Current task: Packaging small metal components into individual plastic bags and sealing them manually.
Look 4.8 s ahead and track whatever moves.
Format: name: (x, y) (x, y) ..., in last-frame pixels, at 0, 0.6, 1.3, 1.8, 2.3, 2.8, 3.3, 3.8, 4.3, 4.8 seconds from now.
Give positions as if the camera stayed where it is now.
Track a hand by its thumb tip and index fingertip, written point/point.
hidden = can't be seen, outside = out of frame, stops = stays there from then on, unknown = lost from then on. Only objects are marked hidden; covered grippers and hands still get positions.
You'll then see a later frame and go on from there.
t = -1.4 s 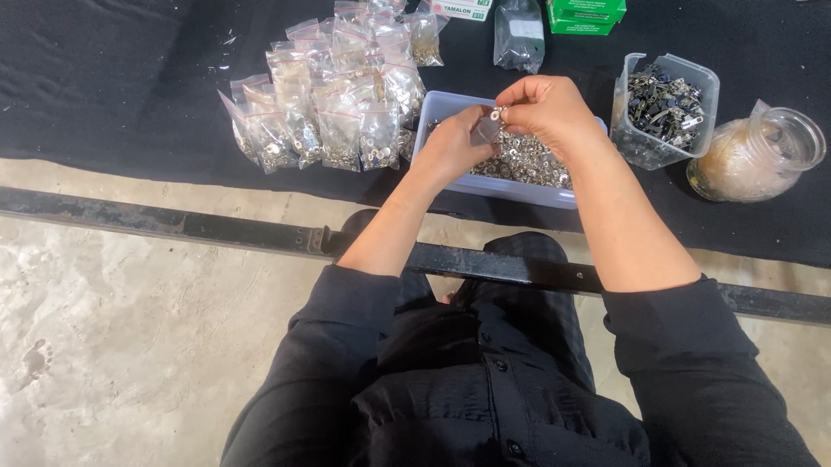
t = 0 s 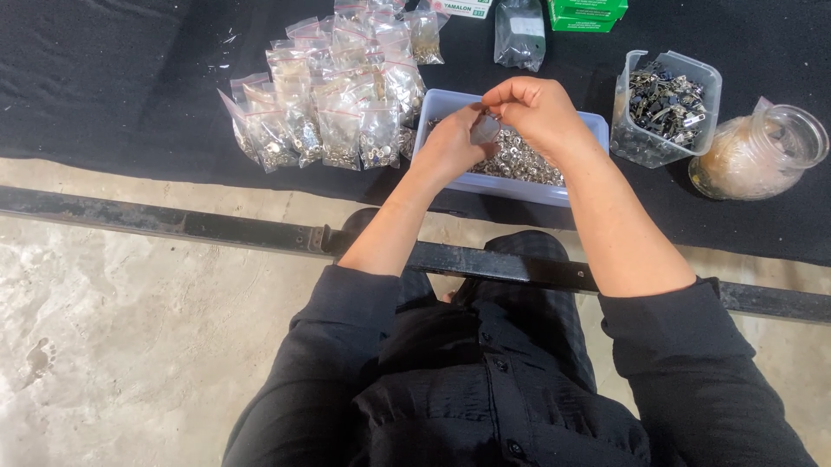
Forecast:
small clear zip bag: (484, 128) (485, 128) (482, 128) (478, 123) (479, 121) (484, 122) (482, 127) (486, 113) (511, 112) (513, 117)
left hand: (497, 149)/(489, 108) (497, 150)/(487, 111) (499, 150)/(487, 107) (495, 144)/(489, 102) (492, 138)/(482, 103) (495, 148)/(488, 106) (492, 147)/(485, 105) (500, 138)/(496, 77) (515, 155)/(514, 140) (522, 127)/(531, 125)
right hand: (499, 111)/(484, 102) (507, 109)/(483, 97) (512, 109)/(501, 98) (513, 175)/(512, 158) (527, 137)/(519, 131) (502, 108)/(498, 95) (495, 109)/(487, 102) (514, 116)/(505, 114) (532, 96)/(527, 94) (530, 106)/(520, 83)

